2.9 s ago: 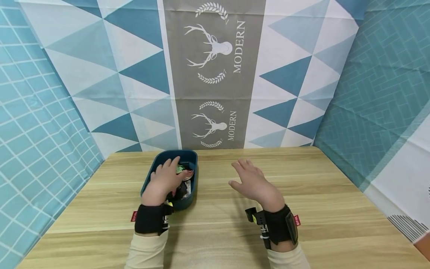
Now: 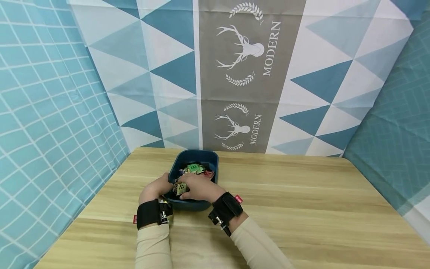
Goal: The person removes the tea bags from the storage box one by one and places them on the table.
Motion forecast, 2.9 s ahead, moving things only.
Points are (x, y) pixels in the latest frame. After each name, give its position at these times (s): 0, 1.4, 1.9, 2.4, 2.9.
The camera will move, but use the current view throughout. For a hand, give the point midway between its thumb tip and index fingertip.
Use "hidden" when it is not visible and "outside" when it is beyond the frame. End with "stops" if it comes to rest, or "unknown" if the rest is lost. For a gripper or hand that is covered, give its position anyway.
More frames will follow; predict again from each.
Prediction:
black tea bag with pale yellow label: (179, 188) (183, 175) (190, 172) (215, 152) (233, 154)
right hand: (175, 191) (184, 181) (190, 172) (215, 150) (235, 153)

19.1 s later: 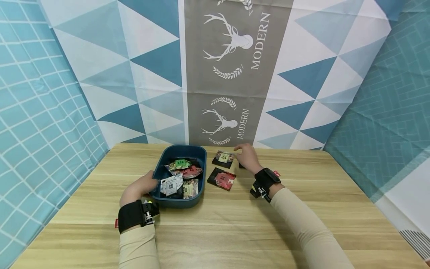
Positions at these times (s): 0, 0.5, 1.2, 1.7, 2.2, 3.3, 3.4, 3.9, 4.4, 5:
black and white tea bag: (171, 185) (171, 185) (171, 185) (170, 187) (168, 186) (174, 184) (177, 184) (192, 178) (210, 173) (232, 166)
right hand: (231, 152) (199, 161) (175, 187) (171, 192) (168, 191) (172, 185) (176, 185) (191, 179) (209, 173) (235, 165)

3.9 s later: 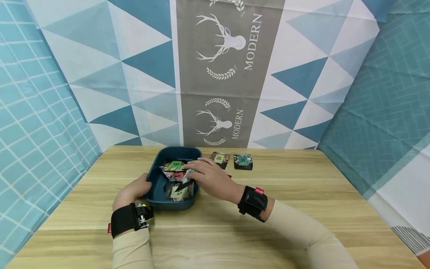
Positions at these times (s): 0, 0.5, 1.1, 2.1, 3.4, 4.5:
black and white tea bag: (186, 180) (205, 174) (226, 167) (257, 158) (255, 162) (263, 162)
right hand: (186, 181) (204, 174) (230, 166) (263, 161) (249, 164) (183, 180)

